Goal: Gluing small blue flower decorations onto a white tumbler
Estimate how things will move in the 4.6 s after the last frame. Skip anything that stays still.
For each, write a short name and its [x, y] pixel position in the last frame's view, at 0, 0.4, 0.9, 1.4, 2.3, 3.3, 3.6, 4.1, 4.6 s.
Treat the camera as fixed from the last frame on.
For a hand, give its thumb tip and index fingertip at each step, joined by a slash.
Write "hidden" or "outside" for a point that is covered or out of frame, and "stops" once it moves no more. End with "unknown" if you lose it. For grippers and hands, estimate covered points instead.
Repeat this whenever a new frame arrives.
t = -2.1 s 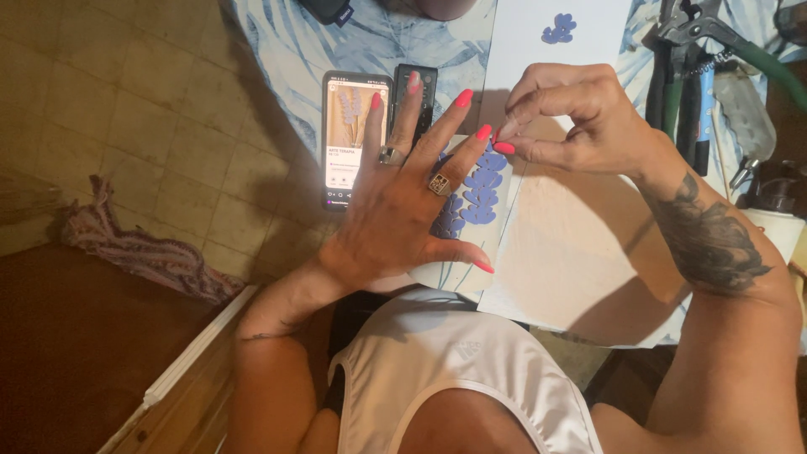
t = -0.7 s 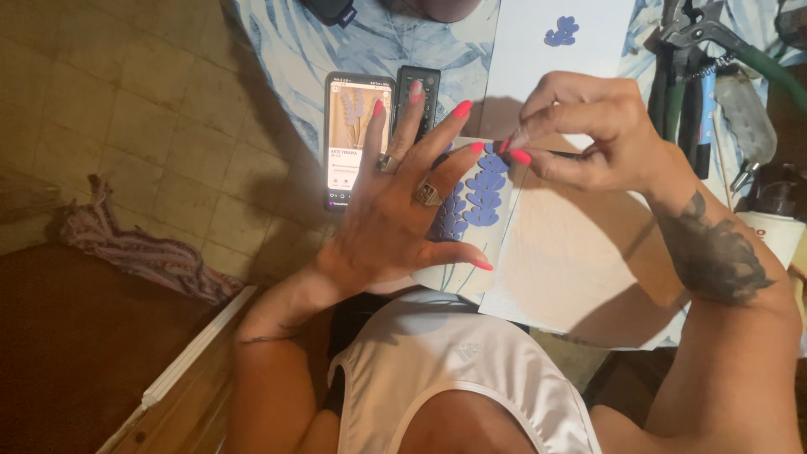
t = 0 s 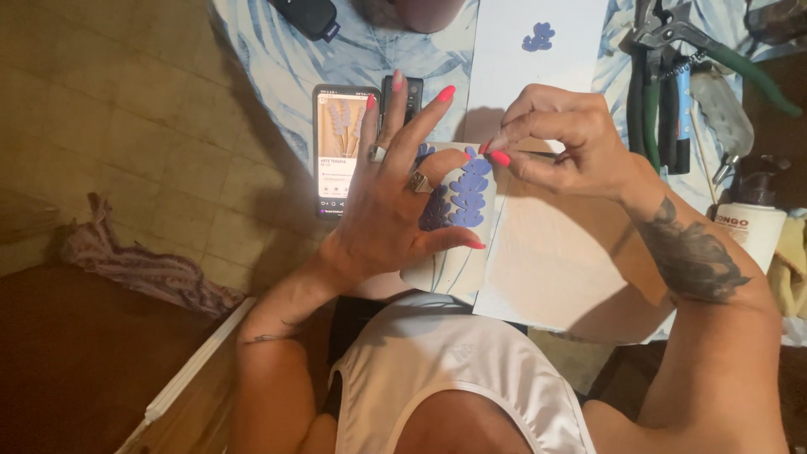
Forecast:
left hand: [476, 250]/[463, 160] [483, 248]/[471, 156] [482, 246]/[467, 158] [483, 246]/[471, 143] [487, 248]/[480, 142] [486, 244]/[479, 144] [487, 244]/[479, 142] [483, 243]/[477, 144] [481, 243]/[466, 137]
right hand: [501, 151]/[492, 142] [500, 153]/[492, 140] [499, 157]/[489, 142] [502, 153]/[489, 141] [501, 153]/[491, 143] [505, 156]/[492, 145] [514, 166]/[491, 153] stops

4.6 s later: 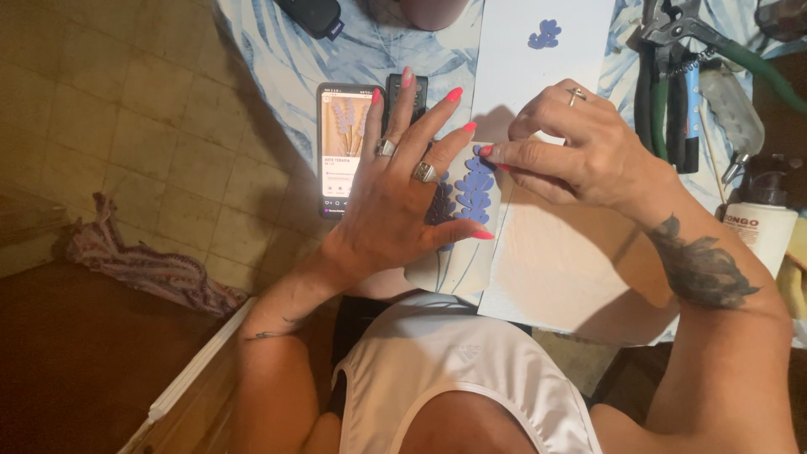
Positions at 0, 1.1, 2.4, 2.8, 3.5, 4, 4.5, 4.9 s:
small blue petal piece: hidden hidden hidden hidden [622, 275] [612, 333] [599, 300] [597, 331]
left hand: [485, 241]/[470, 134] [453, 221]/[430, 149] [434, 212]/[414, 146] [432, 214]/[415, 149] [568, 378]/[584, 352] [576, 334]/[608, 333] [554, 333]/[573, 321] [581, 342]/[595, 322]
right hand: [512, 161]/[491, 151] [592, 36]/[575, 18] [571, 33]/[546, 27] [578, 26]/[580, 19] [610, 259]/[628, 253] [641, 307]/[648, 301] [586, 284]/[591, 286] [582, 314]/[609, 309]

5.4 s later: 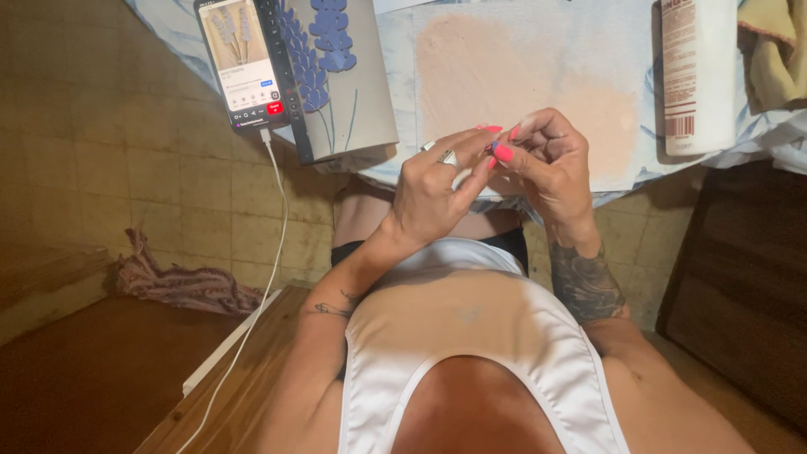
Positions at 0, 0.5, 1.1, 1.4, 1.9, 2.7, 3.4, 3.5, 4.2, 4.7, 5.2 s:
left hand: [492, 157]/[497, 134] [484, 160]/[488, 138] [481, 189]/[482, 166] [487, 208]/[479, 165] [490, 218]/[478, 169] [503, 185]/[510, 147] [493, 159]/[496, 150] [495, 159]/[496, 149] [486, 164]/[492, 152] [504, 203]/[480, 144] [507, 205]/[481, 141]
right hand: [494, 148]/[514, 136] [498, 143]/[477, 163] [449, 54]/[476, 59] [438, 48]/[462, 51] [537, 171]/[543, 166] [552, 169]/[558, 173] [521, 139]/[505, 170] [515, 141]/[499, 171] [502, 146]/[491, 174] [540, 144]/[556, 160] [468, 79]/[491, 84]

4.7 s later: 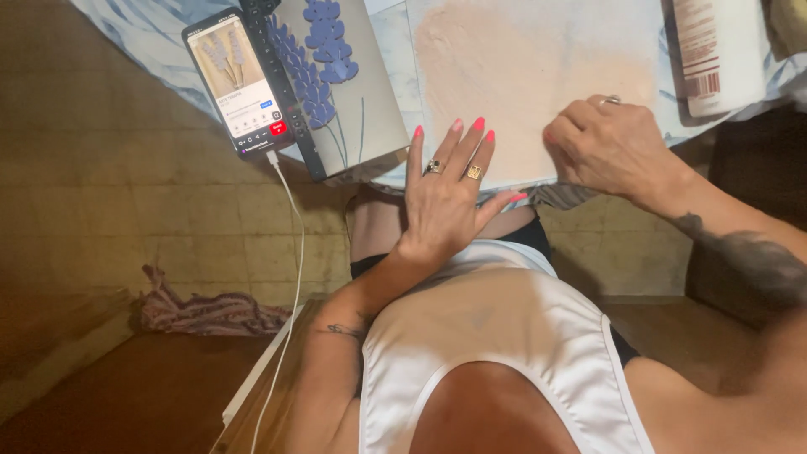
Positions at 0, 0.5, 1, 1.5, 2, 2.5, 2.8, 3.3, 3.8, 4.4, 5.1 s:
small blue petal piece: [514, 146] [519, 144] [524, 142] [512, 148] hidden hidden hidden hidden hidden [504, 166] [531, 158]
left hand: [524, 194]/[491, 136] [526, 195]/[491, 133] [518, 169]/[513, 135] [503, 160]/[508, 145] [503, 177]/[496, 149] [510, 179]/[499, 148] [511, 192]/[509, 170] [503, 184]/[514, 175] [497, 173]/[509, 170] [505, 174]/[514, 170] [516, 179]/[518, 159]
right hand: [552, 126]/[570, 141] [468, 70]/[493, 73] [534, 132]/[535, 163] [517, 134]/[523, 170] [491, 100]/[497, 94] [575, 103]/[581, 92] [507, 183]/[511, 174] [498, 175]/[510, 162] [505, 151]/[509, 161] [527, 150]/[511, 160] [547, 156]/[547, 154]

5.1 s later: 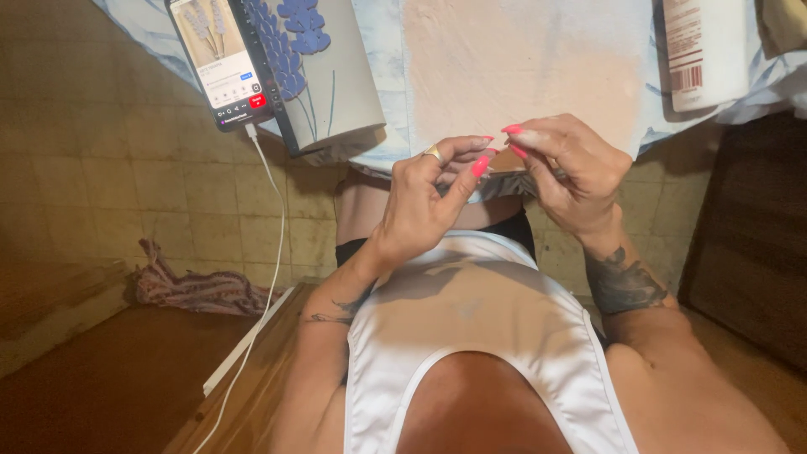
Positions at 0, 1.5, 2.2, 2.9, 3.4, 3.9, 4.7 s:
white glue bottle with brown nozzle: [704, 47] [721, 114] [716, 120] [714, 131] stops
small blue petal piece: [497, 144] [523, 144] [522, 149] [523, 151] [519, 150] [515, 156] [513, 156]
left hand: [481, 163]/[486, 145] [525, 147]/[513, 139] [523, 152]/[509, 148] [519, 152]/[502, 160] [517, 154]/[500, 162] [514, 155]/[499, 167] [513, 158]/[496, 170]
right hand: [512, 142]/[512, 140] [721, 105]/[787, 88] [751, 111]/[760, 106] [768, 127]/[769, 110] [767, 130]/[796, 98] [776, 118]/[772, 104] [773, 114]/[764, 105]

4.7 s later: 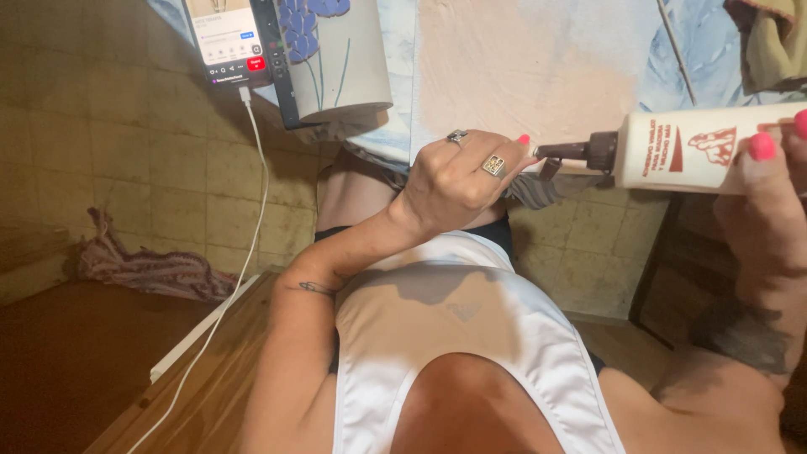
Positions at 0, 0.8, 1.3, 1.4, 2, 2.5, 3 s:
white glue bottle with brown nozzle: [709, 150] [705, 153] [745, 92] [748, 55] [726, 64] stops
small blue petal piece: [531, 149] [527, 151] [529, 164] [532, 164] [502, 150] [489, 145] [478, 141]
left hand: [532, 150]/[511, 162] [523, 151]/[509, 162] [530, 165]/[515, 171] [530, 167]/[523, 167] [485, 157]/[507, 156] [463, 150]/[495, 146] [467, 147]/[509, 126]
right hand: [765, 141]/[754, 133] [760, 148]/[769, 132] [733, 116]/[787, 75] [717, 102]/[797, 50] [570, 156]/[567, 153] [493, 177]/[518, 162] [474, 160]/[501, 148]

